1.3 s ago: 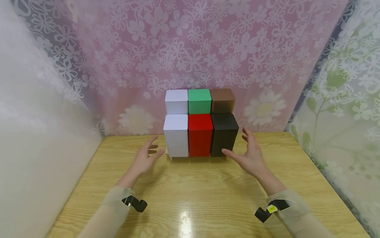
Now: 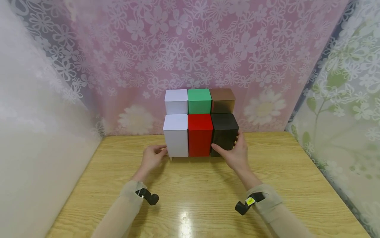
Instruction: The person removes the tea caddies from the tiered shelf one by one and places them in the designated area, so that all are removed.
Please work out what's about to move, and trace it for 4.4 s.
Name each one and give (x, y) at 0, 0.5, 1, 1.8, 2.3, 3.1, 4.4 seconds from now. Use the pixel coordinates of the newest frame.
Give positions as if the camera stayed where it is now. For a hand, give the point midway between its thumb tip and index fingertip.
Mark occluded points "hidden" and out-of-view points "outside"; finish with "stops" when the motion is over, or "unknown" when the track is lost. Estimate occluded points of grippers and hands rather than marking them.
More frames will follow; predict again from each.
black tea caddy: (224, 134) (224, 133) (229, 132) (267, 133) (273, 139) (273, 131) (275, 126)
right hand: (226, 136) (227, 136) (232, 137) (270, 137) (277, 143) (277, 135) (284, 130)

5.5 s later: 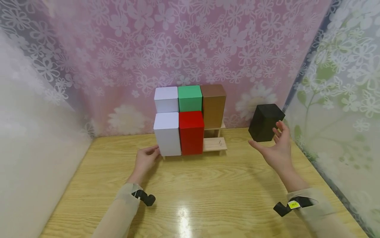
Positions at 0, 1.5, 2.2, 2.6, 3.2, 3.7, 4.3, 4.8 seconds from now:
red tea caddy: (191, 132) (191, 132) (192, 131) (193, 131) (195, 132) (205, 132) (224, 132) (242, 130)
right hand: (268, 130) (203, 136) (196, 137) (196, 137) (198, 136) (208, 136) (226, 137) (244, 135)

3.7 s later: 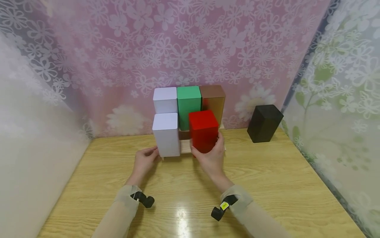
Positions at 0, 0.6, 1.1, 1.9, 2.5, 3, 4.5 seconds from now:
red tea caddy: (204, 132) (223, 132) (241, 131) (245, 135) (241, 132) (238, 126) (236, 124)
right hand: (207, 137) (225, 137) (243, 135) (248, 140) (244, 137) (242, 131) (242, 131)

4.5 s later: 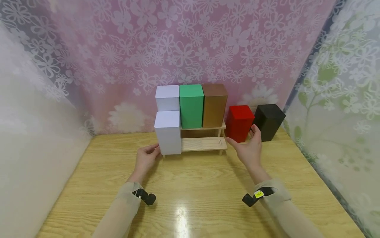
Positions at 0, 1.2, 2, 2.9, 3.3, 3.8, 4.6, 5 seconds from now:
white tea caddy: (168, 132) (168, 132) (169, 130) (177, 135) (195, 135) (219, 132) (252, 133) (264, 137)
right hand: (244, 131) (183, 132) (172, 130) (179, 135) (197, 136) (223, 133) (255, 135) (266, 138)

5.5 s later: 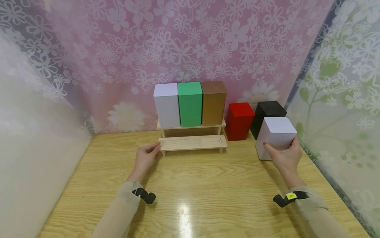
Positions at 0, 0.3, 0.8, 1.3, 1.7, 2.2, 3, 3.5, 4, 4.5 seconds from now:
right hand: (277, 137) (280, 137) (281, 134) (287, 131) (299, 127) (284, 122) (246, 114) (229, 109) (219, 108) (217, 107)

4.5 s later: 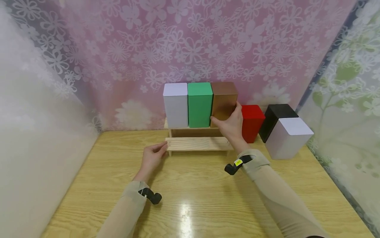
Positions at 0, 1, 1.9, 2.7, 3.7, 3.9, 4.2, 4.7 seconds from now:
gold-brown tea caddy: (224, 103) (228, 103) (255, 109) (266, 125) (259, 141) (259, 140) (258, 138) (257, 137)
right hand: (227, 108) (230, 103) (260, 109) (269, 128) (262, 144) (262, 144) (261, 142) (261, 140)

